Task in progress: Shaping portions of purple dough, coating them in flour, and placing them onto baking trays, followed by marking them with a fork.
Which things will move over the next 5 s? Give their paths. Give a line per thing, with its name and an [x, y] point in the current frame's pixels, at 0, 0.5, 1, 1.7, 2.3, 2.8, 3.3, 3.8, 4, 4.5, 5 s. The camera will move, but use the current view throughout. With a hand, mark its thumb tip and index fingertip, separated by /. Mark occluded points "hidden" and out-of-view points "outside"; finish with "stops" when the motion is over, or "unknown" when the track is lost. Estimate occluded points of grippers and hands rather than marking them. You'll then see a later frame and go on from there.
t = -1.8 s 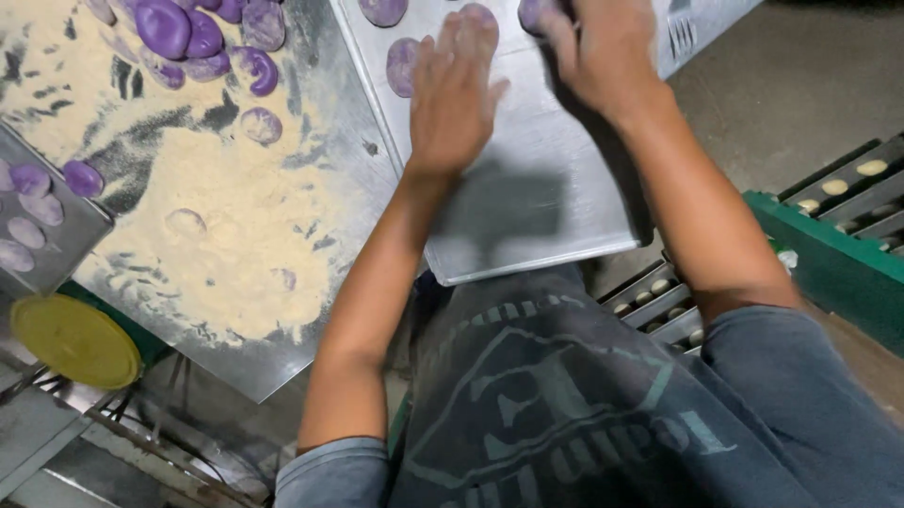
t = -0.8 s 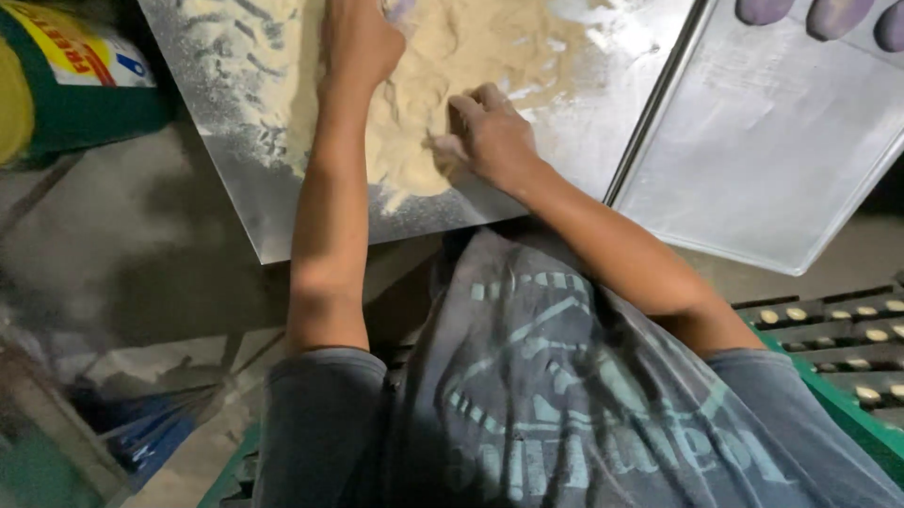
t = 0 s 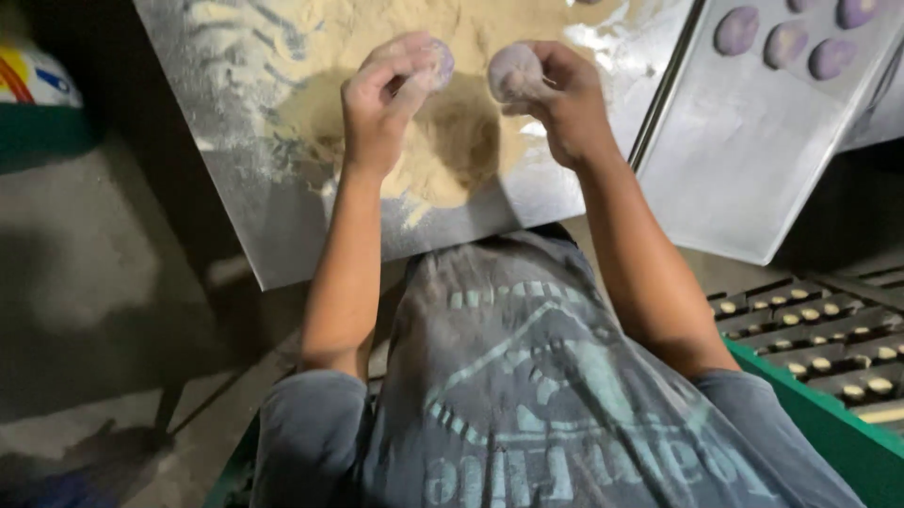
purple dough piece: [432, 65] [455, 68] [468, 46] [722, 74] [751, 86] [780, 58] stops
purple dough piece: [514, 73] [521, 43] [569, 46] [729, 86] [775, 100] [814, 73] stops
left hand: [420, 83]/[425, 54] [463, 81]/[453, 54] [492, 49]/[488, 19] [734, 74]/[748, 40] [758, 128]/[774, 85] [463, 147]/[446, 119] [478, 16]/outside outside outside [581, 5]/outside outside
right hand: [507, 72]/[510, 47] [534, 61]/[541, 26] [584, 52]/[602, 18] [773, 76]/[790, 68] [809, 120]/[843, 84] [647, 153]/[643, 110] [488, 119]/[492, 22] [627, 34]/outside [601, 35]/[618, 16] outside outside

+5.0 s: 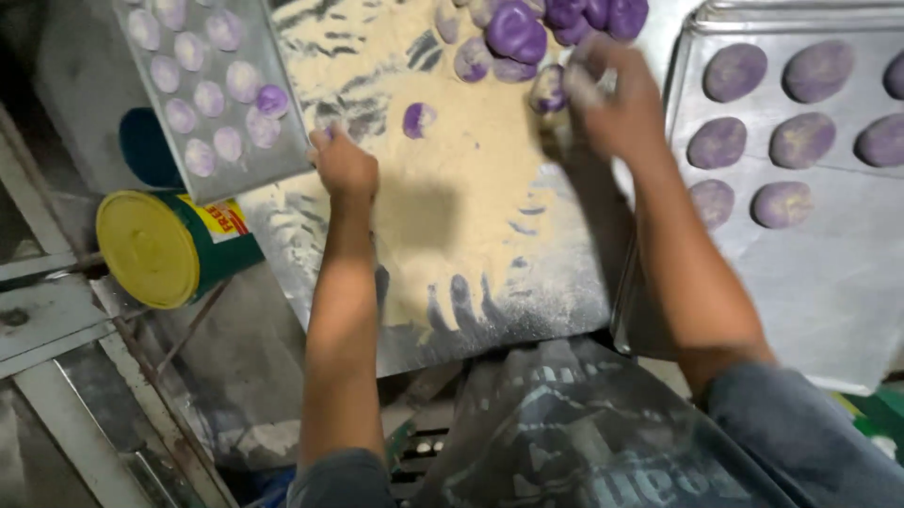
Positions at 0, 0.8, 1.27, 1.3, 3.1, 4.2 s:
cluster of purple dough pieces: [508, 40] [469, 104] [393, 168] [393, 168] [393, 168] [347, 219]
left hand: [355, 155]/[333, 124] [460, 49]/[454, 33] [365, 204]/[332, 183] [368, 211]/[332, 189] [368, 261]/[319, 241] [367, 221]/[349, 191]
right hand: [572, 79]/[591, 51] [478, 50]/[471, 57] [460, 127]/[494, 70] [466, 120]/[508, 63] [489, 6]/outside [424, 172]/[431, 155]

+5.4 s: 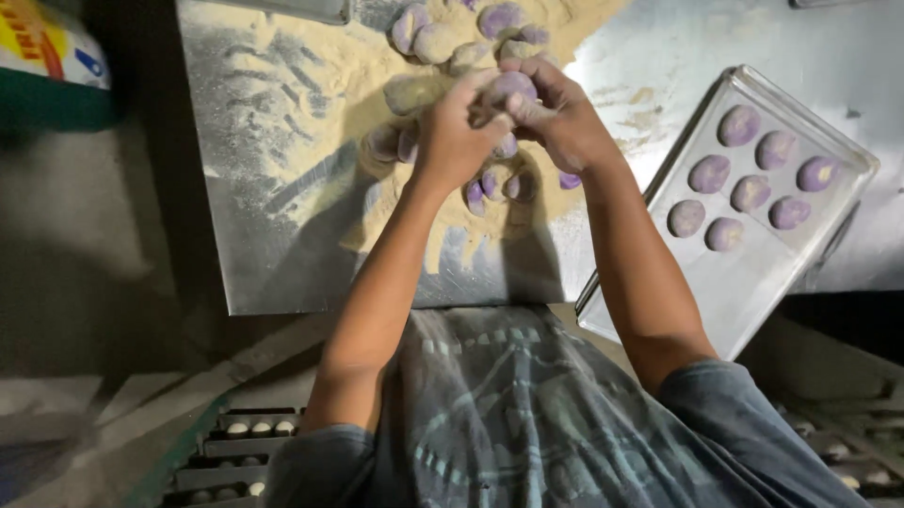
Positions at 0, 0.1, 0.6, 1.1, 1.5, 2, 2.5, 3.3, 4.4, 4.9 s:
cluster of purple dough pieces: [459, 99] [459, 99] [459, 99] [459, 99] [471, 91] [481, 118] [509, 125] [501, 120] [476, 109] [483, 147]
left hand: [506, 123]/[496, 71] [498, 127]/[488, 94] [451, 162]/[425, 136] [413, 164]/[344, 113] [451, 114]/[421, 62] [442, 37]/[445, 16] [438, 181]/[419, 170] [482, 147]/[447, 126] [467, 94]/[443, 65] [475, 153]/[459, 117]
right hand: [508, 101]/[503, 67] [505, 117]/[506, 75] [463, 136]/[472, 112] unknown

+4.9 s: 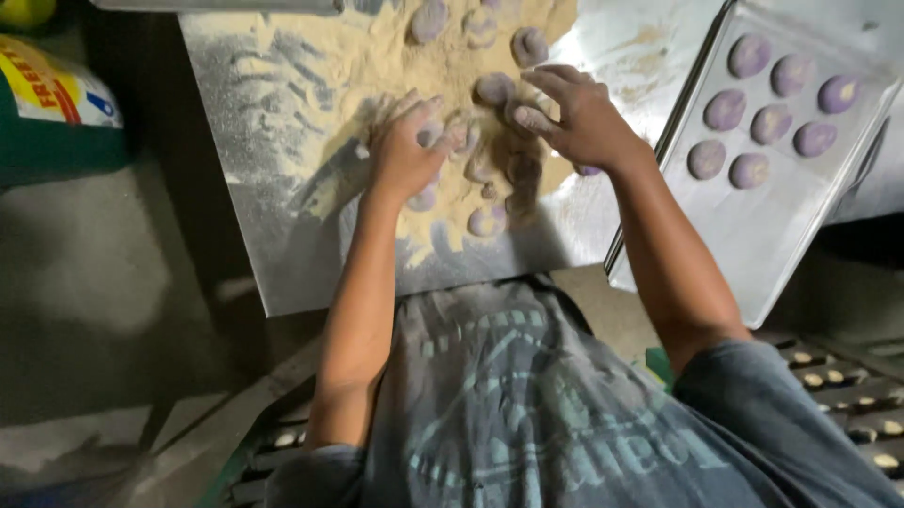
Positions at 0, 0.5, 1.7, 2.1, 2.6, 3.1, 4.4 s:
purple dough piece: hidden hidden hidden hidden [535, 145] [530, 128] [517, 198]
purple dough piece: hidden hidden [590, 101] [562, 149] [470, 151] [461, 113] [468, 179]
cluster of purple dough pieces: [466, 120] [451, 107] stops
left hand: [460, 128]/[440, 94] [390, 93]/[374, 66] [500, 127]/[489, 80] [547, 167]/[551, 123] [469, 154]/[473, 133] [461, 134]/[448, 106] [455, 193]/[444, 147]
right hand: [524, 121]/[525, 74] [506, 72]/[513, 25] [570, 118]/[610, 87] [556, 179]/[558, 126] [522, 145]/[536, 105] [520, 132]/[534, 120] [521, 209]/[517, 180]

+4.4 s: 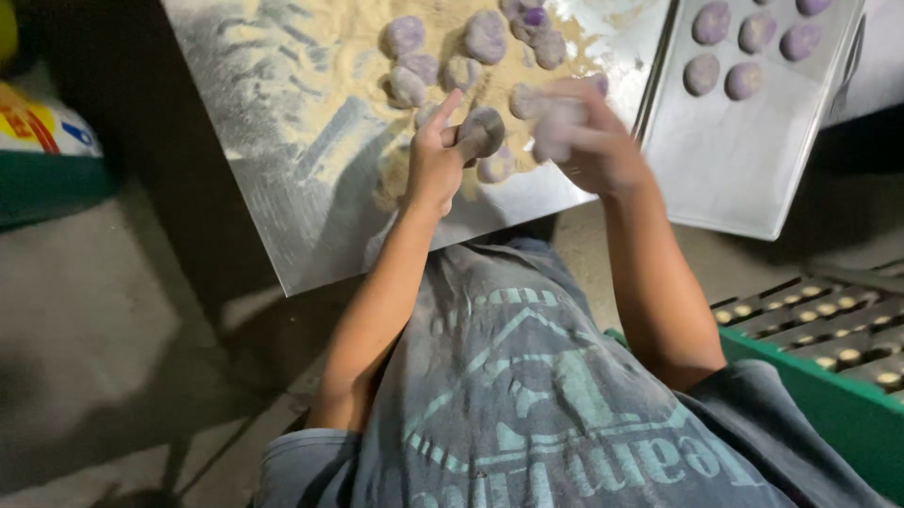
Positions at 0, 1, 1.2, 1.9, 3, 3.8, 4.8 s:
purple dough piece: [557, 127] [771, 93] [782, 99] [793, 104] stops
purple dough piece: [480, 134] [637, 147] [641, 150] [685, 124] [699, 135] stops
purple dough piece: [494, 164] [494, 164] [494, 164] [494, 164] [498, 152] [553, 116] [737, 158]
purple dough piece: [596, 85] [596, 85] [596, 85] [596, 85] [574, 113] [667, 156] [776, 164]
left hand: [483, 138]/[462, 93] [675, 142]/[656, 130] [676, 145]/[658, 130] [705, 130]/[711, 100] [509, 155]/[490, 129] [568, 117]/[559, 94] [750, 200]/[760, 151]
right hand: [567, 134]/[559, 103] [790, 87]/[803, 82] [790, 110]/[824, 82] [842, 138]/[838, 126] [562, 111]/[574, 102] [684, 154]/[678, 139] [784, 175]/[809, 156]

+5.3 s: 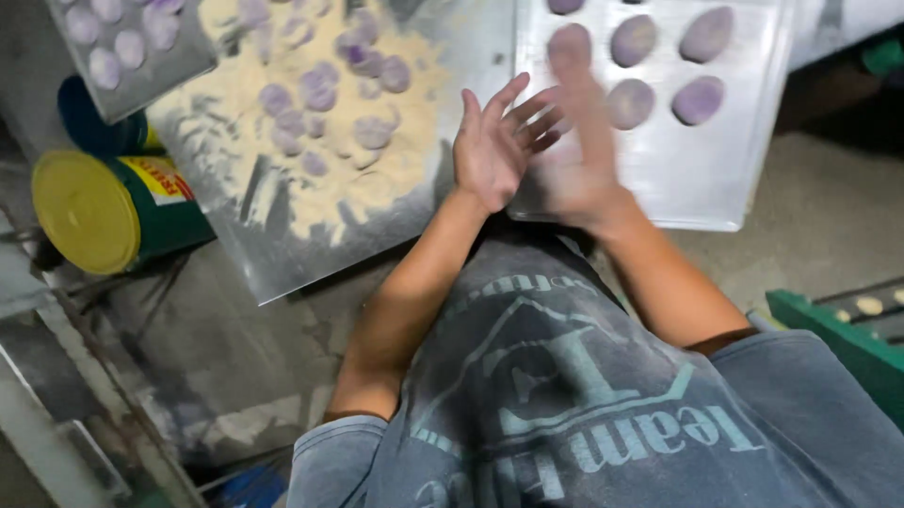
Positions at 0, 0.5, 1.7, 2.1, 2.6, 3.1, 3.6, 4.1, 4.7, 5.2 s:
purple dough piece: [312, 164] [312, 164] [277, 167] [289, 172] [250, 183] [332, 154] [535, 174] [521, 148] [455, 207] [455, 207]
purple dough piece: [371, 133] [378, 127] [366, 124] [369, 144] [290, 168] [458, 164] [608, 168] [578, 142] [523, 202] [523, 202]
purple dough piece: hidden hidden hidden hidden hidden hidden hidden hidden [365, 90] [402, 73]
left hand: [472, 95]/[526, 77] [271, 165]/[252, 133] [295, 174]/[264, 154] [306, 171]/[275, 154] [278, 183]/[270, 158] [354, 159]/[332, 134] [530, 175]/[519, 152] [506, 169]/[496, 143] [298, 162]/[340, 132] [298, 163]/[324, 147]
right hand: [543, 140]/[551, 75] [366, 147]/[373, 119] [352, 140]/[365, 102] [354, 154]/[367, 113] [287, 164]/[284, 138] [458, 164]/[463, 151] [605, 171]/[612, 156] [576, 153]/[601, 112] [379, 159]/[372, 113] [420, 77]/[421, 65]

